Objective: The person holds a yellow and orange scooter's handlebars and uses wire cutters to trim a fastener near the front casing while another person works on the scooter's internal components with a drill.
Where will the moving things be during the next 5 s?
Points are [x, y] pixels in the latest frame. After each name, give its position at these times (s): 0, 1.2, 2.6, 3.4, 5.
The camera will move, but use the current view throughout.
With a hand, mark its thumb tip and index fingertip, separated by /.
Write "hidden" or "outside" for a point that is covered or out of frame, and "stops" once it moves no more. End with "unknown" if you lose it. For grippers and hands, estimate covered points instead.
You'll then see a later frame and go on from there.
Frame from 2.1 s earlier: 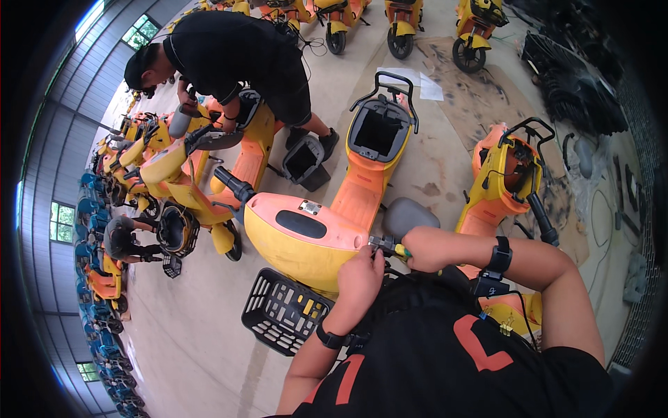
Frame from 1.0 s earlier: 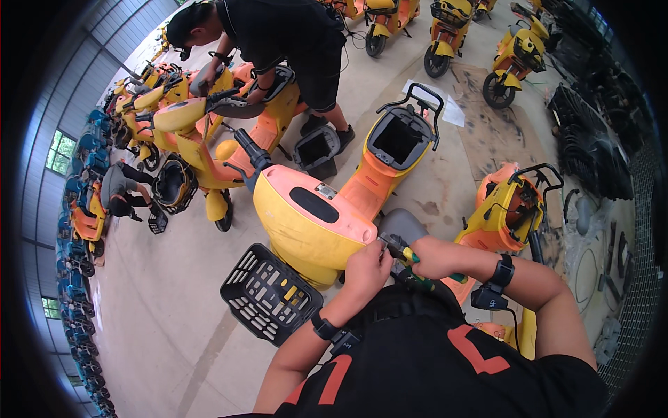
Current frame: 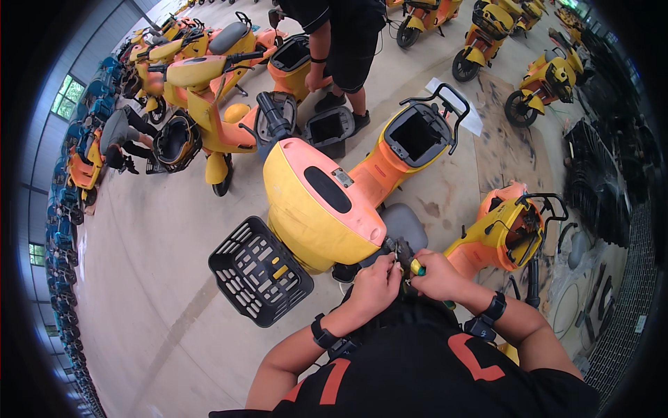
green and yellow wire cutters: [414, 269] [421, 258] [417, 270] [408, 273] [402, 279]
left hand: [398, 267]/[393, 258] [399, 252]/[393, 240] [406, 248]/[388, 239] [404, 254]/[389, 245] [396, 266]/[404, 269]
right hand: [414, 280]/[413, 275] [424, 269]/[429, 250] [415, 254]/[416, 259] [403, 248]/[398, 240] [383, 256]/[382, 251]

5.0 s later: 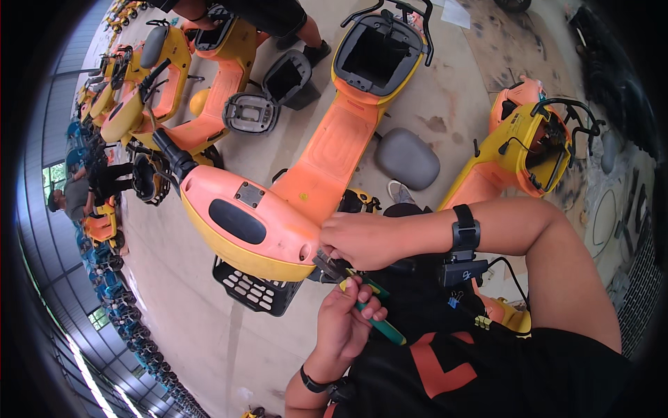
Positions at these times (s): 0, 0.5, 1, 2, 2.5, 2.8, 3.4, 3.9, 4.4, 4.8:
green and yellow wire cutters: [357, 296] [367, 288] [364, 285] [364, 281] [370, 276] [379, 256] [381, 224] [381, 214] [376, 214] [390, 191]
thin beige strap: hidden hidden hidden hidden [349, 211] hidden hidden hidden hidden [339, 263]
left hand: [348, 280]/[358, 281] [353, 271]/[364, 273] [328, 274]/[322, 271] [338, 275]/[333, 273] [341, 273]/[335, 268] [349, 252]/[348, 257] [363, 237]/[357, 247] [366, 247]/[363, 253] [374, 252]/[373, 262] [376, 245]/[375, 252]
right hand: [341, 258]/[338, 252] [348, 257]/[340, 248] [342, 260]/[339, 252] [348, 254]/[339, 248] [368, 288]/[397, 271] [385, 286]/[397, 286] [371, 221]/[408, 223] [371, 211]/[408, 212] [368, 212]/[402, 206] [406, 204]/[408, 196]

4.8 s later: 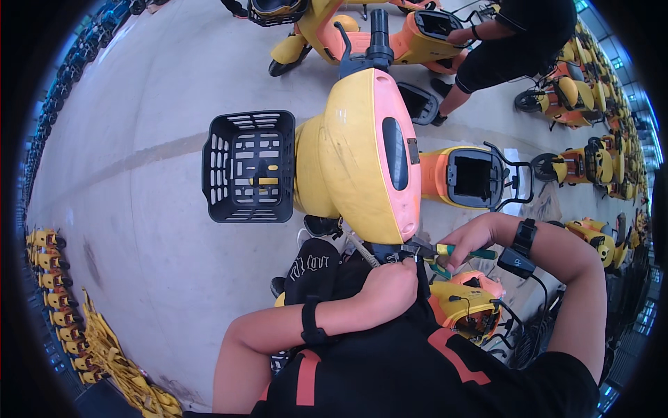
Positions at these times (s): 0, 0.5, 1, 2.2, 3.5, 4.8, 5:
green and yellow wire cutters: [443, 255] [445, 260] [444, 263] [451, 261] [407, 327] [412, 328] [428, 300]
thin beige strap: [365, 254] [358, 259] [361, 255] [381, 263] [380, 284] hidden hidden
left hand: [412, 274]/[404, 276] [410, 278]/[403, 278] [407, 272]/[401, 273] [378, 271]/[366, 276] [351, 328]/[378, 302] [381, 232]/[382, 222] [420, 221]/[420, 206]
right hand: [450, 272]/[442, 267] [449, 279]/[445, 279] [443, 280]/[448, 279] [439, 269]/[436, 262] [388, 325]/[391, 320] [399, 326]/[411, 313] [418, 299]/[437, 279]

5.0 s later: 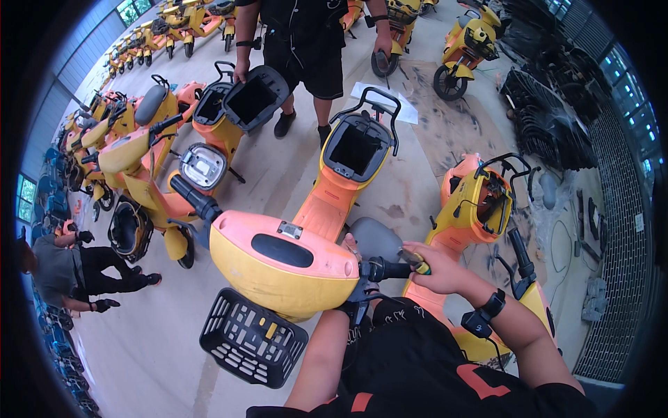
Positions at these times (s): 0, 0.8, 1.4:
green and yellow wire cutters: [420, 265] [430, 260] outside
left hand: [352, 237]/[339, 229] [344, 319]/[337, 317] [315, 327]/[317, 337]
right hand: [415, 275]/[405, 249] [421, 270]/[421, 267] outside

